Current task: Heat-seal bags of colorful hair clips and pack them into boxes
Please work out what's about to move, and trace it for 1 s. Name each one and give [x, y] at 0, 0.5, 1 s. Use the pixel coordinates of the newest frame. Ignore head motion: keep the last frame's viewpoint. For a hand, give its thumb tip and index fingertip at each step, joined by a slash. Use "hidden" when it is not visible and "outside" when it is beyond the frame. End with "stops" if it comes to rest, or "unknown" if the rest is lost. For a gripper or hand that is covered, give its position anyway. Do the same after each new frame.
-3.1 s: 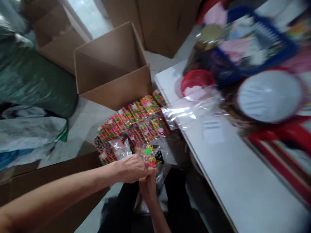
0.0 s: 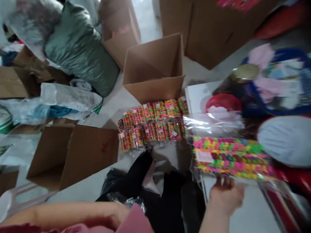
long bag of colorful hair clips: [229, 159] [217, 153] [207, 147]

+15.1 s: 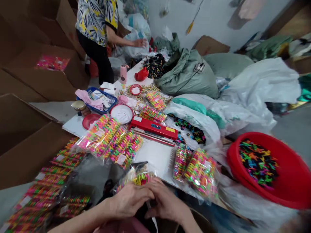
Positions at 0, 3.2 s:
bag of colorful hair clips: [136, 178] [154, 156]
left hand: [146, 200]/[153, 202] [76, 121]/[62, 127]
right hand: [149, 207]/[144, 190] [160, 152]/[163, 151]

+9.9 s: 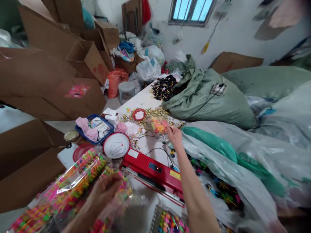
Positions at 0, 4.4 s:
left hand: [122, 181]/[122, 184] outside

